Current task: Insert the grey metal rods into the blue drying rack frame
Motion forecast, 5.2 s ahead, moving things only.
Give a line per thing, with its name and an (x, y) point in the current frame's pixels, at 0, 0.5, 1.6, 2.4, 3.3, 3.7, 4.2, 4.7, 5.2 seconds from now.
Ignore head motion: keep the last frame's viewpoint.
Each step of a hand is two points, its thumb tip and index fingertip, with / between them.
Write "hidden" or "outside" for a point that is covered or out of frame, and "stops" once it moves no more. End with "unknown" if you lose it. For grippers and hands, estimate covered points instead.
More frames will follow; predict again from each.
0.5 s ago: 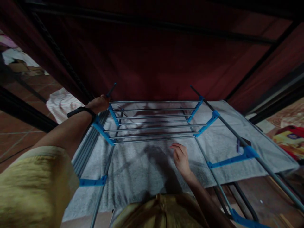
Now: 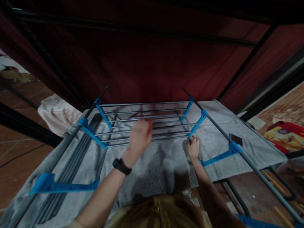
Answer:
left hand: (148, 126)/(152, 122) (155, 144)/(157, 140) (156, 141)/(157, 141) (157, 141)/(157, 141) (157, 140)/(157, 141) (158, 142)/(159, 140) (167, 137)/(167, 134) (167, 135)/(167, 134) (168, 135)/(167, 133)

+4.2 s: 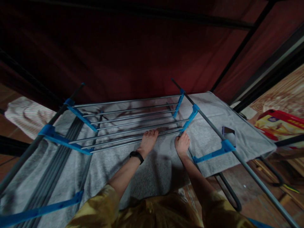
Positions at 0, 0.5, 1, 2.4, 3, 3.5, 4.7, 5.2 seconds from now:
left hand: (157, 136)/(158, 133) (158, 135)/(158, 133) (159, 134)/(158, 132) (159, 134)/(158, 131) (159, 133)/(158, 131) (160, 133)/(158, 133) (93, 162)/(78, 158) unknown

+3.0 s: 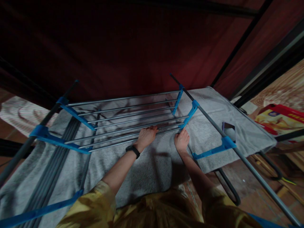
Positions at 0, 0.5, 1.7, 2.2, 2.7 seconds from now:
left hand: (158, 131)/(157, 129) (158, 131)/(157, 130) (91, 161)/(76, 158) unknown

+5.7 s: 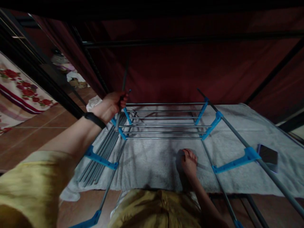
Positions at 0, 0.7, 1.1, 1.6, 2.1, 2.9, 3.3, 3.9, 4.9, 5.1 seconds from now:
grey metal rod: hidden (172, 129) (168, 153) (162, 161) (162, 157) (167, 154) (168, 154) (167, 155) (161, 154) (161, 154)
right hand: (185, 157)/(182, 151) (185, 157)/(182, 151) (186, 155)/(184, 151) (193, 155)/(194, 150) (198, 154)/(198, 153) (200, 152)/(200, 151) stops

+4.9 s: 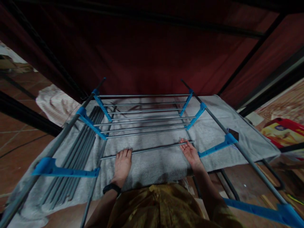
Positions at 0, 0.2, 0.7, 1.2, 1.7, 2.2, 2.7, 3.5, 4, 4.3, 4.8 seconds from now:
left hand: (128, 156)/(131, 151) (128, 156)/(131, 150) (128, 155)/(131, 150) (128, 155)/(131, 150) (128, 155)/(132, 150) (129, 155)/(132, 151) (130, 156)/(132, 153) (125, 156)/(129, 152) (119, 156)/(121, 152) (124, 154)/(126, 151) (130, 152)/(133, 150)

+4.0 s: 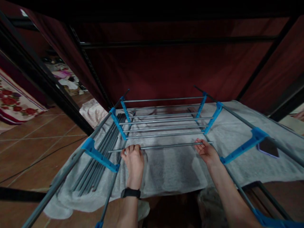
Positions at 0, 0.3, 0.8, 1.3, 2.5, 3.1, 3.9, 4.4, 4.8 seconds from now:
grey metal rod: (161, 146) (161, 146) (163, 147) (166, 147) (168, 148) (171, 148) (168, 151) (168, 148) (170, 145)
left hand: (138, 151)/(140, 148) (142, 150)/(144, 148) (148, 149)/(150, 148) (152, 150)/(152, 149) (157, 151)/(157, 151) (162, 153)/(163, 151) unknown
right hand: (201, 142)/(201, 140) (200, 142)/(201, 140) (206, 141)/(208, 139) (210, 140)/(212, 138) (198, 141)/(200, 138) (184, 144)/(185, 142) (179, 145)/(180, 144) (180, 143)/(181, 142) (182, 142)/(183, 140)

